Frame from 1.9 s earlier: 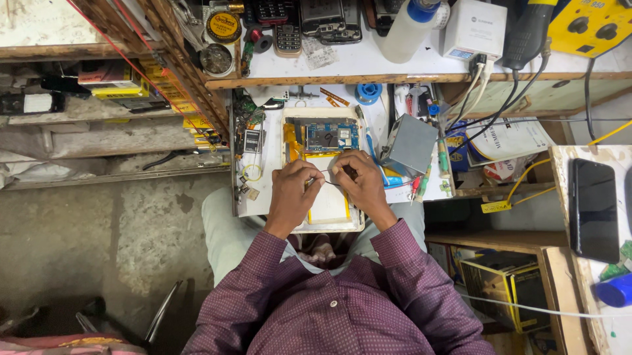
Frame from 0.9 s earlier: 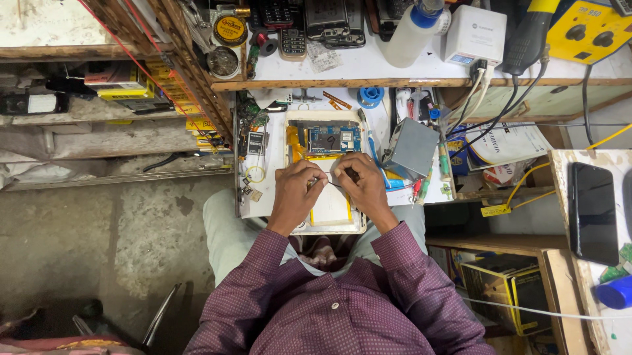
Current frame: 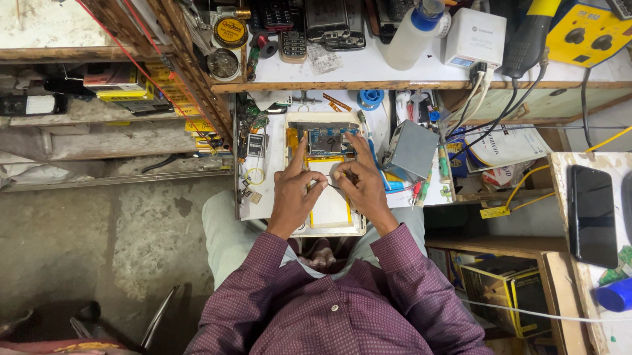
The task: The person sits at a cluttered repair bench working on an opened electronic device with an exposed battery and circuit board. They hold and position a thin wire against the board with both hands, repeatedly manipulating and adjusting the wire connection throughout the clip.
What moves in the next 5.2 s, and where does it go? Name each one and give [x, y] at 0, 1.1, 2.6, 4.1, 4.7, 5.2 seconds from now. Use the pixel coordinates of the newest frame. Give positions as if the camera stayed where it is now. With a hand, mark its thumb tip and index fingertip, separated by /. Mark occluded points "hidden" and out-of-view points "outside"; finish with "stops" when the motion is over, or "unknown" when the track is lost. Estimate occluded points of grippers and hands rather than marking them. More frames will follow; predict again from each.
thin red and black wire: [333, 185] [335, 184] [333, 190] [369, 181] stops
left hand: [325, 185]/[323, 181] [326, 185]/[324, 182] [322, 189]/[319, 182] [183, 142]/[191, 150] [160, 211]/[173, 211] [192, 184]/[195, 191]
right hand: [339, 177]/[338, 173] [339, 176]/[339, 173] [340, 178]/[338, 170] [225, 290]/[210, 263] outside outside

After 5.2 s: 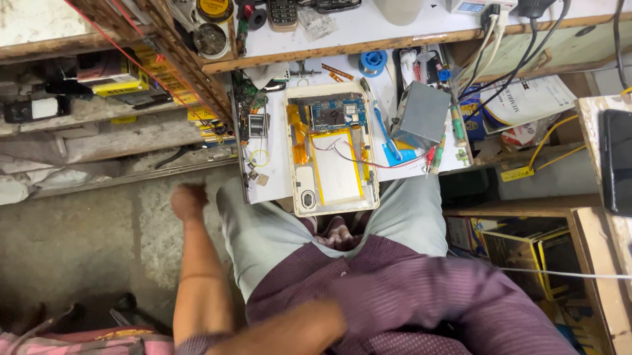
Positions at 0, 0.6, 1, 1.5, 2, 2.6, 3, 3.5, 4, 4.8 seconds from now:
thin red and black wire: [361, 162] [361, 162] [361, 162] [361, 162] [361, 162] [358, 143] stops
left hand: [203, 181]/[207, 187] [498, 201]/[495, 196] [608, 326]/outside outside [337, 152]/[337, 146] [338, 140]/[339, 136] [340, 149]/[341, 138] stops
right hand: outside [452, 27]/[445, 36] [591, 26]/[558, 51] [561, 34]/[543, 58] [493, 146]/[482, 150] [355, 153]/[362, 149] [354, 151]/[360, 150] [353, 147]/[354, 143] stops

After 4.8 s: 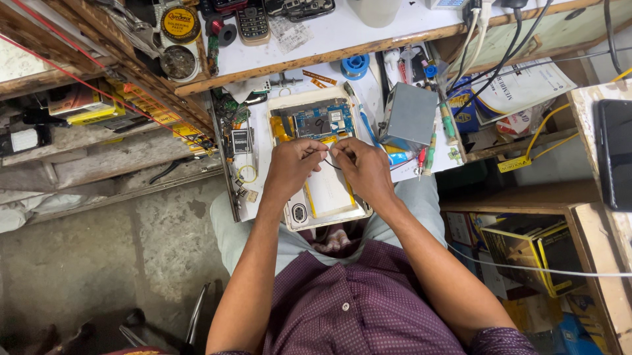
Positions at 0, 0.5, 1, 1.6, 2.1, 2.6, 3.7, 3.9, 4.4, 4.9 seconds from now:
thin red and black wire: [332, 165] [332, 165] [332, 165] [331, 166] [331, 167] [329, 166] [324, 155] stops
right hand: [336, 153]/[337, 150] [337, 151]/[339, 149] [336, 152]/[338, 148] [336, 153]/[338, 150] [336, 154]/[338, 150] [335, 163]/[337, 155] [327, 162]/[329, 154] [326, 162]/[326, 153] stops

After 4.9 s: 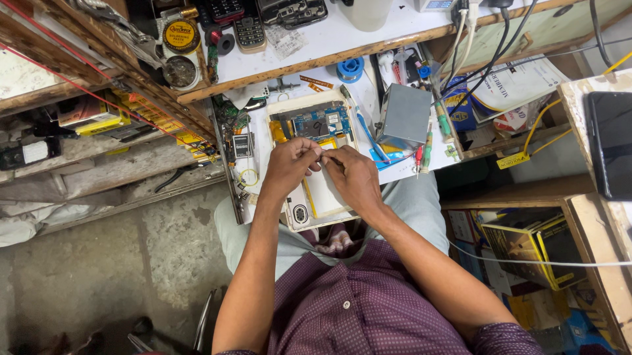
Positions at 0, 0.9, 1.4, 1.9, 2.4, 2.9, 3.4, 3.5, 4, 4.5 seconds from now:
thin red and black wire: [324, 154] [325, 157] [325, 169] [326, 174] [325, 182] stops
left hand: [319, 150]/[320, 151] [320, 155]/[319, 153] [320, 161]/[318, 161] [320, 173]/[317, 171] [319, 176]/[317, 176] [319, 179]/[316, 179] [317, 179]/[314, 179] [317, 179]/[314, 179] [316, 176]/[314, 176] [316, 175]/[314, 174]
right hand: [327, 161]/[326, 153] [326, 171]/[327, 162] [333, 177]/[336, 171] [335, 185]/[338, 179] [334, 192]/[337, 185] [334, 195]/[336, 188] [333, 194]/[334, 187] [332, 194]/[334, 187] [331, 191]/[333, 186] [328, 187]/[332, 180]

